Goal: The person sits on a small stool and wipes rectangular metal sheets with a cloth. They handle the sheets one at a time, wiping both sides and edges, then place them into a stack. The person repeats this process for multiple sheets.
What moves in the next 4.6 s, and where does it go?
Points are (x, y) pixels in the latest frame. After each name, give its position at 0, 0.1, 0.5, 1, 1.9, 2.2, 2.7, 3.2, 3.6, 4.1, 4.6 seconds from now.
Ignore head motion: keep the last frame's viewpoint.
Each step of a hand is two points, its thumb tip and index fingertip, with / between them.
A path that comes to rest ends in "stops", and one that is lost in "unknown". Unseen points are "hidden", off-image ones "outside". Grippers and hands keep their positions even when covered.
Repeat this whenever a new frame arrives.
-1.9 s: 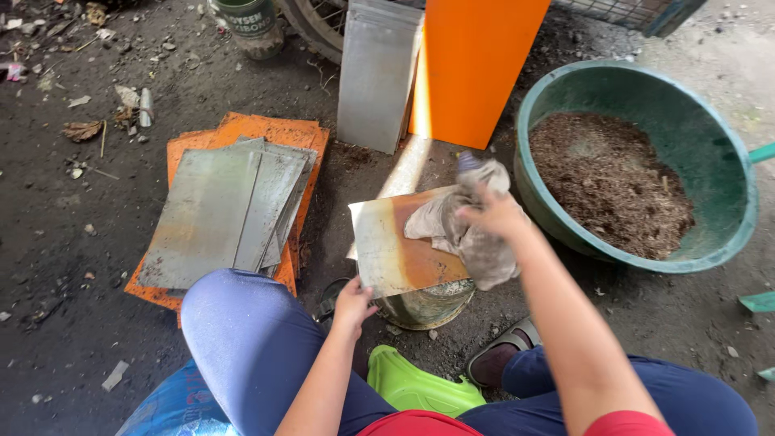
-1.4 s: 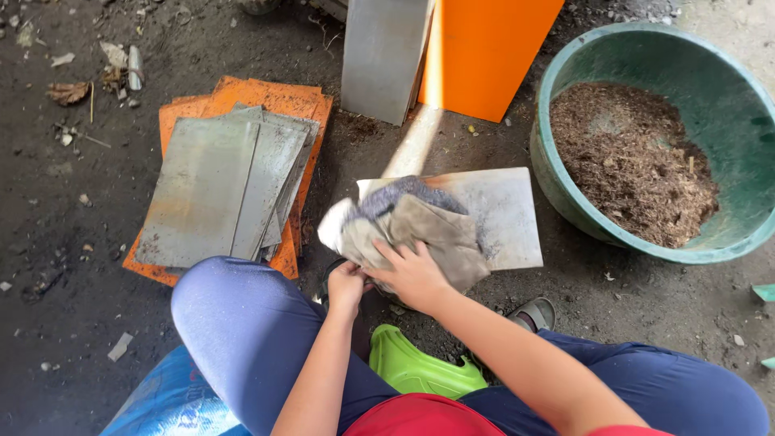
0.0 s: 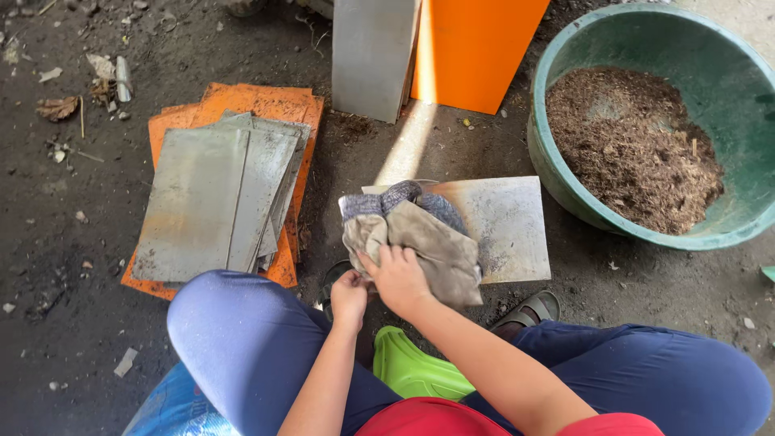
gray-beige cloth with purple trim: (414, 240) (437, 239) (495, 223) (525, 238) (439, 196) (478, 209) (435, 225) (414, 220) (516, 218) (482, 246) (603, 248)
metal sheet with dark rust band: (458, 233) (459, 235) (450, 227) (448, 229) (455, 237) (474, 252) (454, 264) (452, 265) (446, 264) (429, 265) (424, 236)
left hand: (371, 273)/(373, 269) (373, 276)/(375, 270) (374, 263)/(376, 259) (371, 270)/(367, 263) (387, 277)/(381, 273) (400, 279)/(392, 276) (381, 251)/(384, 247) (378, 254)/(378, 252) (377, 251)/(380, 249) (366, 248)/(368, 246) (356, 230)/(357, 225)
right hand: (382, 274)/(364, 245) (416, 267)/(398, 243) (448, 219)/(451, 212) (493, 234)/(487, 210) (399, 197)/(387, 180) (433, 206)/(427, 183) (394, 245)/(384, 212) (374, 237)/(358, 206) (478, 199)/(462, 179) (433, 241)/(431, 215) (614, 223)/(628, 202)

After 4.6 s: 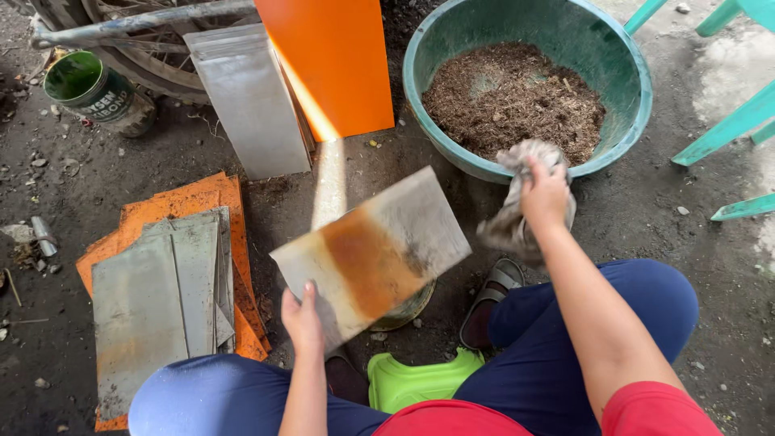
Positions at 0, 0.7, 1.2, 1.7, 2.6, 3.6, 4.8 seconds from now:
gray-beige cloth with purple trim: (527, 200) (467, 169) (472, 186) (371, 261) (479, 205) (391, 261) (392, 259)
metal sheet with dark rust band: (373, 258) (360, 246) (311, 194) (347, 97) (321, 214) (235, 144) (239, 123)
left hand: (308, 281)/(308, 275) (305, 287)/(298, 287) (226, 283)/(223, 275) (274, 220)/(257, 206) (301, 196)/(281, 183) (224, 128)/(231, 119) (149, 217)/(141, 184)
right hand: (525, 175)/(527, 153) (447, 173)/(436, 158) (497, 156)/(494, 129) (387, 217)/(388, 184) (530, 165)/(537, 145) (358, 297)/(345, 272) (359, 298)/(344, 269)

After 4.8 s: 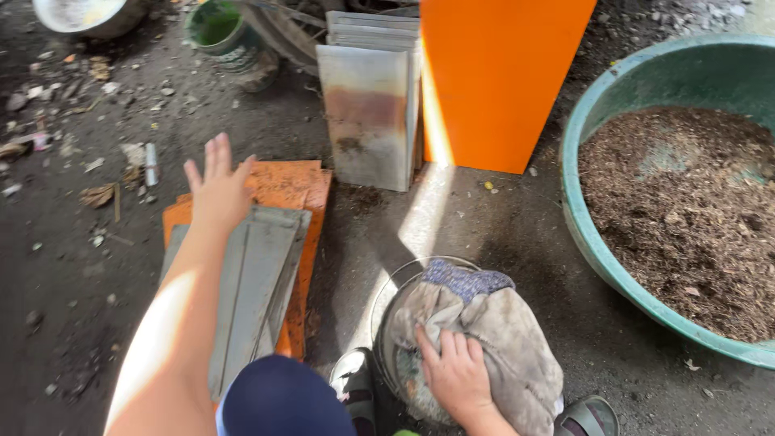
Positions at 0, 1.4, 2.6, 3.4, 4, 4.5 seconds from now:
gray-beige cloth with purple trim: (478, 339) (487, 316) (773, 346) (454, 332) (538, 336) (475, 344)
metal sheet with faint orange stain: (200, 309) (189, 301) (416, 334) (463, 365) (451, 352) (465, 358)
left hand: (250, 188)/(253, 153) (179, 347)/(180, 349) (326, 302)/(331, 299) (375, 354)/(381, 339) (374, 356)/(379, 342) (374, 342)/(383, 329)
right hand: (424, 364)/(420, 326) (437, 327)/(429, 296) outside (402, 346)/(405, 327) (552, 291)/(562, 257) (436, 341)/(423, 308)

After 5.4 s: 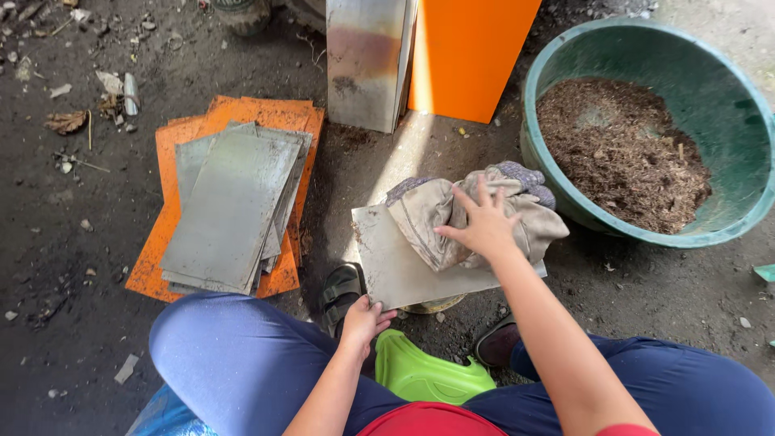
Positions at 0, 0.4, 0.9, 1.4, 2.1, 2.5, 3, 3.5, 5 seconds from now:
gray-beige cloth with purple trim: (475, 218) (445, 237) (409, 222) (492, 164) (417, 241) (480, 258) (474, 251) (508, 263) (588, 220)
metal sheet with faint orange stain: (446, 247) (447, 241) (446, 225) (435, 233) (439, 227) (437, 226) (427, 227) (423, 234) (445, 256)
left hand: (380, 300)/(382, 290) (375, 290)/(381, 283) (375, 279)/(381, 270) (360, 272)/(348, 263) (351, 251)/(357, 242) (356, 244)/(359, 240) (364, 237)/(349, 239) (357, 249)/(335, 250) (365, 246)/(359, 262)
right hand: (435, 235)/(452, 188) (410, 266)/(391, 243) (376, 252)/(355, 235) (458, 151)/(445, 138) (388, 295)/(364, 270) (463, 302)/(443, 284) (424, 282)/(419, 249) (468, 278)/(462, 247) (570, 211)/(560, 189)

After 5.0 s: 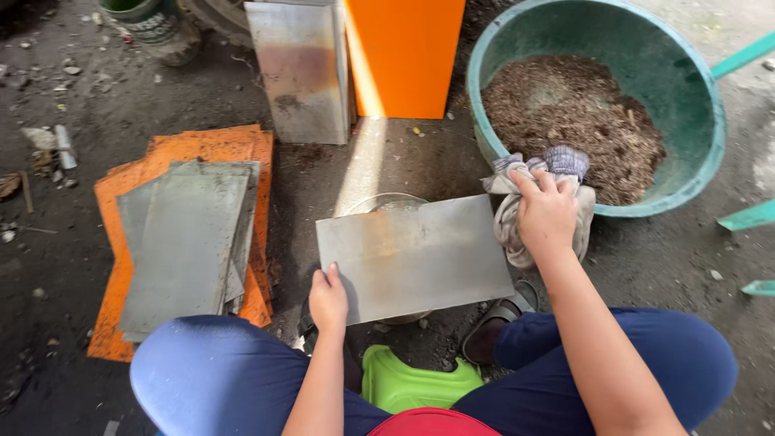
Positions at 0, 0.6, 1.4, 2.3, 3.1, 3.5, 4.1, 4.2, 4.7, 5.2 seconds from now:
gray-beige cloth with purple trim: (542, 203) (388, 222) (410, 201) (444, 230) (472, 235) (480, 236) (492, 228) (498, 229) (525, 233) (527, 229)
metal sheet with faint orange stain: (414, 259) (421, 260) (422, 256) (415, 266) (376, 231) (382, 232) (391, 237) (391, 237) (385, 229) (392, 222)
left hand: (331, 264)/(329, 280) (337, 279)/(337, 285) (334, 277)/(335, 286) (337, 259)/(344, 264) (318, 257)/(301, 261) (321, 263)/(291, 256) (465, 211)/(487, 226) (497, 224)/(506, 224) (349, 311)/(353, 262) (348, 289)/(358, 254)
right hand: (524, 197)/(511, 177) (350, 260)/(330, 246) (366, 218)/(348, 208) (398, 257)/(388, 232) (430, 253)/(425, 222) (445, 248)/(440, 218) (490, 242)/(487, 219) (492, 240)/(488, 213) (546, 213)/(548, 193) (546, 207)/(546, 187)

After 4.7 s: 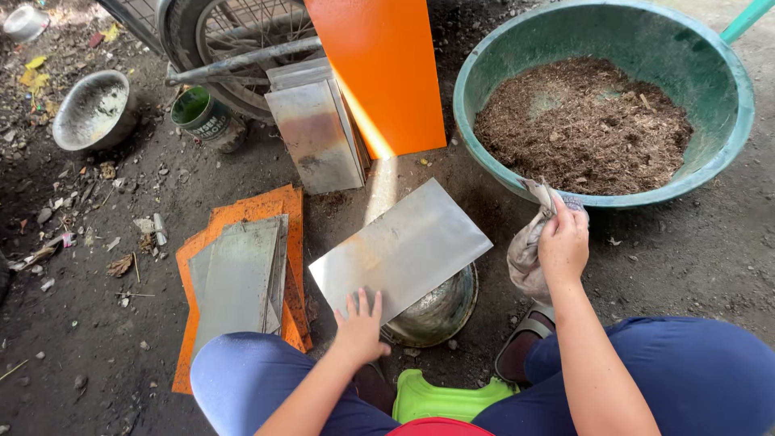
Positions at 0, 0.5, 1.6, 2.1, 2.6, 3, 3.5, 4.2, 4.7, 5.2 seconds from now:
gray-beige cloth with purple trim: (539, 240) (533, 236) (567, 241) (478, 251) (410, 271) (506, 222) (493, 221) (533, 227) (455, 201) (429, 266)
metal sheet with faint orange stain: (401, 257) (399, 248) (409, 293) (404, 277) (410, 281) (427, 276) (407, 266) (412, 267) (407, 269) (413, 266)
left hand: (380, 339)/(378, 292) (371, 316)/(375, 282) (357, 254)/(363, 249) (320, 281)/(316, 281) (347, 319)/(349, 307) (358, 306)/(358, 295) (353, 303)/(351, 292) (353, 305)/(352, 295) (352, 302)/(348, 294) (349, 307)/(343, 300)
right hand: (556, 216)/(553, 196) (547, 211)/(542, 191) (591, 212)/(585, 186) (467, 228)/(454, 206) (368, 290)/(358, 269) (497, 206)/(491, 197) (454, 221)/(440, 209) (529, 176)/(542, 161) (492, 143)/(503, 125) (425, 258)/(452, 205)

